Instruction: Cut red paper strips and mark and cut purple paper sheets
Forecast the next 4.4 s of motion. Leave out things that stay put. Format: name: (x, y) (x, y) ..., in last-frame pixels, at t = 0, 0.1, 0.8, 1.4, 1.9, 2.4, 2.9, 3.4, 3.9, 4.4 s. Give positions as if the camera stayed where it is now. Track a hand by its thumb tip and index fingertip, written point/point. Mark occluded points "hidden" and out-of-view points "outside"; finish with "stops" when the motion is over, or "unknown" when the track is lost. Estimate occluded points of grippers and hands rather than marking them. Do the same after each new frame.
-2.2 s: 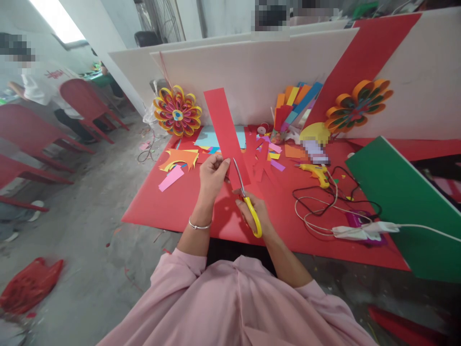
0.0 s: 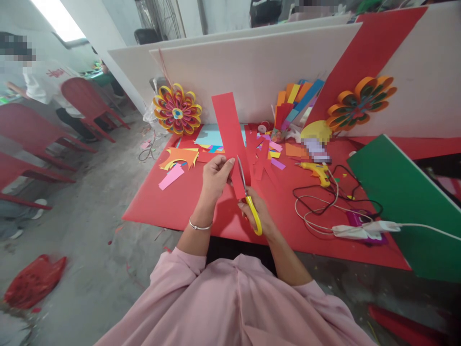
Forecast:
left hand: (238, 156)/(228, 168) (239, 157)/(227, 169) (238, 159)/(229, 167) (238, 159)/(229, 168) (238, 161)/(228, 169) (238, 160)/(228, 169) (238, 161)/(227, 170) (231, 148)/(225, 160) (234, 151)/(228, 163) (234, 152)/(229, 164)

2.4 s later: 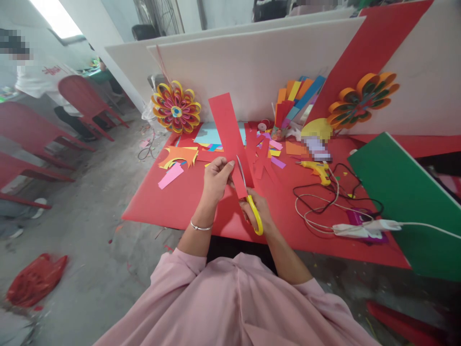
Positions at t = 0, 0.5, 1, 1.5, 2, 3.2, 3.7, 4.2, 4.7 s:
long red paper piece: (231, 144) (232, 145) (232, 149) (233, 150) (233, 151) (234, 152) (234, 153) (233, 153) (241, 159)
left hand: (238, 159)/(227, 168) (238, 160)/(227, 169) (230, 146)/(225, 159) (234, 150)/(227, 162) (234, 151)/(228, 163) (236, 153)/(229, 164) (236, 153)/(229, 164) (236, 152)/(229, 165) (243, 159)/(233, 171)
right hand: (239, 201)/(238, 199) (238, 201)/(238, 199) (238, 203)/(237, 199) (237, 204)/(237, 195) (235, 203)/(235, 193) (236, 200)/(235, 194) (237, 200)/(236, 197) (237, 203)/(236, 196) (237, 198)/(236, 188)

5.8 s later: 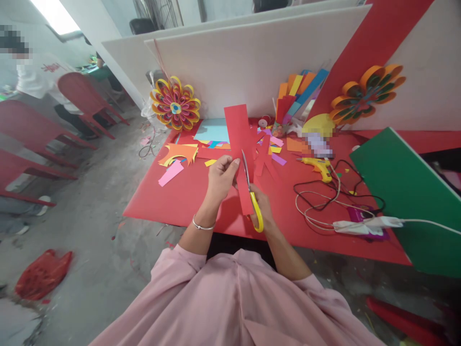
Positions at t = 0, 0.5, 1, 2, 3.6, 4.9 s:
long red paper piece: (242, 158) (240, 160) (243, 167) (242, 169) (245, 181) (243, 188)
left hand: (244, 157)/(233, 169) (236, 138)/(229, 153) (242, 146)/(231, 159) (242, 147)/(232, 161) (243, 149)/(231, 163) (239, 144)/(229, 155)

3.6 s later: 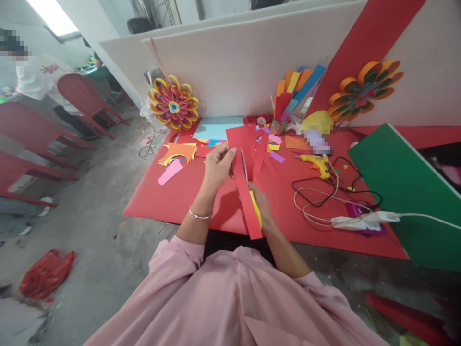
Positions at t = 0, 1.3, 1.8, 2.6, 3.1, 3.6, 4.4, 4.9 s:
yellow-handled scissors: (251, 192) (250, 192) (251, 192) (252, 191) (251, 192) (252, 189) (246, 187) (237, 178)
long red paper piece: (242, 178) (241, 184) (246, 196) (246, 196) (245, 195) (248, 203) (243, 198) (230, 190)
left hand: (240, 146)/(228, 160) (236, 142)/(226, 153) (243, 149)/(229, 162) (243, 149)/(228, 162) (238, 143)/(226, 157) (244, 149)/(231, 163) (235, 149)/(226, 163) (222, 150)/(216, 160)

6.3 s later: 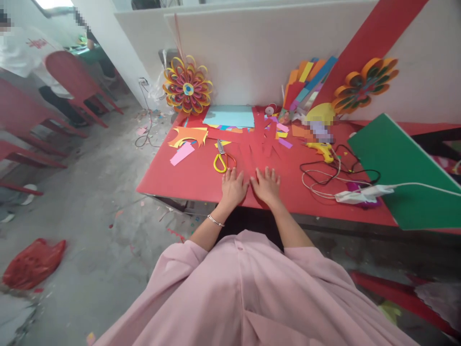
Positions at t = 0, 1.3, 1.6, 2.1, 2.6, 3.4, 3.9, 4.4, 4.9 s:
bunch of red paper strips: (261, 147) (261, 147) (261, 147) (256, 161) (253, 155) (246, 166) (250, 166) (249, 166) (246, 167)
left hand: (246, 182)/(244, 173) (235, 154)/(241, 157) (233, 158)/(239, 159) (236, 159)/(243, 162) (238, 159)/(244, 160) (250, 151)/(250, 151) (248, 149)/(249, 148) (249, 147)/(250, 146) (248, 146)/(254, 145)
right hand: (254, 178)/(259, 168) (261, 155)/(276, 148) (250, 170)/(261, 158) (255, 170)/(261, 160) (253, 167)/(258, 161) (266, 153)/(265, 154) (256, 133)/(272, 125) (272, 131)/(274, 126) (247, 154)/(245, 148)

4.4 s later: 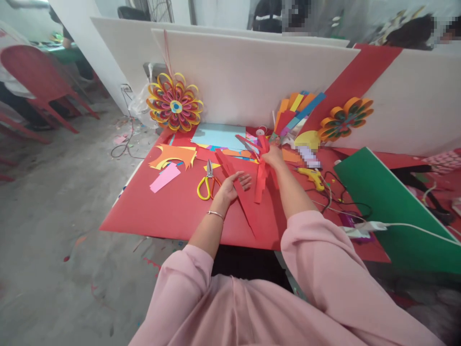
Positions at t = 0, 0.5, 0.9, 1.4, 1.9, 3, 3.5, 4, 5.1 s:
bunch of red paper strips: (240, 191) (238, 193) (239, 193) (241, 194) (245, 195) (267, 155) (262, 171) (270, 178) (269, 171)
left hand: (241, 174)/(242, 172) (240, 172)/(246, 171) (242, 177)/(246, 173) (246, 180)/(249, 177) (252, 182)/(250, 181) (257, 185)/(252, 180) (258, 191)/(252, 182) unknown
right hand: (264, 156)/(266, 151) (239, 181)/(237, 173) (250, 177)/(244, 164) (260, 156)/(258, 155) (234, 175)/(238, 179) (244, 156)/(240, 149) (241, 168)/(237, 163) (241, 179)/(239, 177) (256, 171)/(251, 175)

